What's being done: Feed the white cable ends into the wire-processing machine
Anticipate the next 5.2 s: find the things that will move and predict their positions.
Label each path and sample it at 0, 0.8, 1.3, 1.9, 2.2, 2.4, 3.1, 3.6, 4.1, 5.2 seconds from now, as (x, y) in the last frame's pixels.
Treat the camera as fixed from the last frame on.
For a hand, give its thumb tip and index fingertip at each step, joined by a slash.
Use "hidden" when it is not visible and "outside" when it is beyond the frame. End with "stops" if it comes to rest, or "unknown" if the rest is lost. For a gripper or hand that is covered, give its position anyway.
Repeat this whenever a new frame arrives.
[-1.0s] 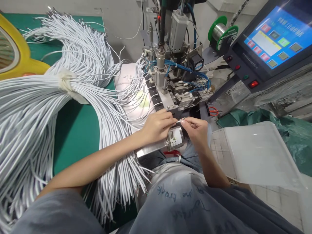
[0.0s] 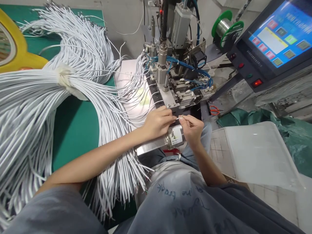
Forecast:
white cable: (177, 118) (175, 119) (174, 118) (173, 119) (170, 120) (165, 123) (160, 123) (148, 114) stops
white cable: hidden hidden hidden hidden hidden hidden (138, 155) (175, 132) (178, 121) (177, 120)
left hand: (174, 118)/(176, 120) (171, 121)/(170, 124) (167, 122)/(174, 119) (166, 121)/(172, 120) (163, 123)/(165, 124) (159, 123)/(160, 125) (157, 121)/(159, 124) (182, 130)/(183, 126) (177, 121)/(180, 124) (171, 119)/(172, 122)
right hand: (180, 118)/(177, 120) (178, 118)/(176, 120) (177, 118)/(176, 120) (175, 116)/(176, 117) (174, 116)/(176, 120) (183, 117)/(182, 122) (139, 150)/(141, 156) (174, 134)/(176, 137) (181, 119)/(181, 120) (180, 119)/(177, 123)

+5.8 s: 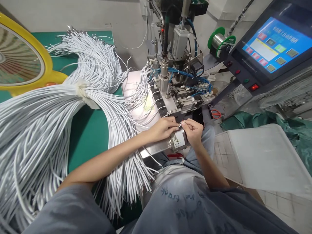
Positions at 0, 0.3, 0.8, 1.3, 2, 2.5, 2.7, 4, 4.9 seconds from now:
white cable: (179, 125) (176, 122) (176, 123) (175, 123) (174, 124) (167, 125) (154, 118) stops
white cable: hidden hidden hidden hidden hidden (153, 158) (177, 135) (177, 121) (177, 124)
left hand: (179, 129)/(181, 130) (169, 126)/(170, 129) (167, 127)/(174, 125) (169, 126)/(173, 125) (163, 127)/(164, 130) (161, 123)/(162, 125) (177, 127)/(173, 130) (175, 123)/(177, 124) (171, 125)/(171, 127)
right hand: (182, 123)/(180, 127) (180, 122)/(178, 122) (178, 121)/(178, 124) (178, 121)/(178, 123) (179, 117)/(182, 123) (156, 164)/(155, 165) (172, 142)/(173, 143) (178, 120)/(175, 121) (181, 122)/(179, 123)

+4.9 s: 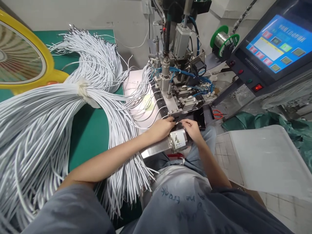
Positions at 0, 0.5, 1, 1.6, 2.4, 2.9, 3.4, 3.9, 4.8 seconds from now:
white cable: (177, 124) (177, 123) (176, 122) (174, 124) (165, 124) (154, 121) stops
white cable: hidden hidden hidden hidden (141, 152) (177, 139) (184, 129) (183, 128) (180, 128)
left hand: (171, 125)/(172, 127) (169, 125)/(176, 124) (170, 126)/(174, 125) (165, 128)/(164, 131) (160, 123)/(161, 125) (183, 133)/(183, 133) (183, 130)/(183, 135) (179, 130)/(181, 132) (173, 127)/(175, 129)
right hand: (182, 122)/(180, 123) (179, 122)/(179, 123) (178, 120)/(178, 122) (178, 119)/(181, 124) (141, 147)/(136, 148) (170, 143)/(172, 147) (189, 128)/(186, 129) (185, 128)/(185, 134) (184, 127)/(183, 135)

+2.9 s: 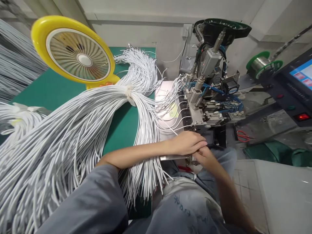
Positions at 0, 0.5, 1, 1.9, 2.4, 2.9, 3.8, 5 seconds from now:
white cable: (199, 149) (209, 140) (206, 140) (203, 138) (200, 134) (199, 133) (198, 134) (173, 135)
left hand: (207, 144)/(205, 144) (208, 142)/(206, 146) (203, 140)/(203, 143) (197, 137)/(197, 139) (192, 134)/(190, 138) (192, 135)/(195, 136) (192, 135)/(195, 135) (174, 102)/(172, 91)
right hand: (191, 151)/(192, 155) (215, 140)/(211, 141) (210, 141)/(208, 146) (207, 139)/(206, 146) (206, 135)/(203, 135) (202, 132)/(200, 134) (200, 131)/(200, 134) (195, 140)/(193, 142)

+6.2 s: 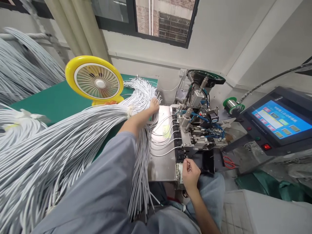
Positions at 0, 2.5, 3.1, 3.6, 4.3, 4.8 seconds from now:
white cable: hidden hidden hidden (153, 160) (169, 171) (195, 159)
small bunch of white cables: (154, 104) (155, 102) (164, 113) stops
tied bundle of white cables: (129, 112) (129, 112) (129, 112) (133, 116) (135, 116) (135, 112)
left hand: (165, 106)/(163, 103) (158, 89)/(156, 90) (144, 160)/(126, 164) (135, 173)/(125, 172) (145, 172)/(138, 177) (195, 160)/(195, 162)
right hand: (185, 161)/(183, 163) (186, 161)/(183, 163) (161, 169)/(155, 166) (154, 164)/(151, 163) (176, 185)/(172, 181) (198, 158)/(196, 158)

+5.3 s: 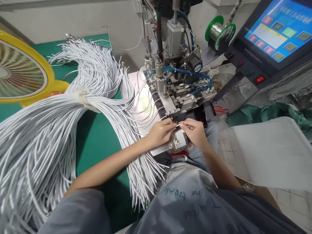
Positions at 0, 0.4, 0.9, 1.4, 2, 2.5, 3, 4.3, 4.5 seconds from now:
white cable: (178, 125) (177, 127) (176, 126) (174, 123) (174, 123) (173, 123) (167, 124) (152, 120) (152, 120)
left hand: (174, 128)/(179, 128) (176, 128)/(179, 132) (172, 125)/(174, 125) (167, 126)/(170, 128) (167, 126)/(175, 124) (166, 128)/(173, 124) (161, 126)/(162, 129) (174, 126)/(177, 128) (176, 127)/(179, 129)
right hand: (180, 125)/(177, 127) (180, 125)/(179, 131) (180, 125)/(181, 133) (181, 122)/(178, 123) (177, 121)/(178, 123) (176, 120)/(179, 124) (182, 118)/(184, 124) (181, 123)/(181, 122) (179, 125)/(180, 126)

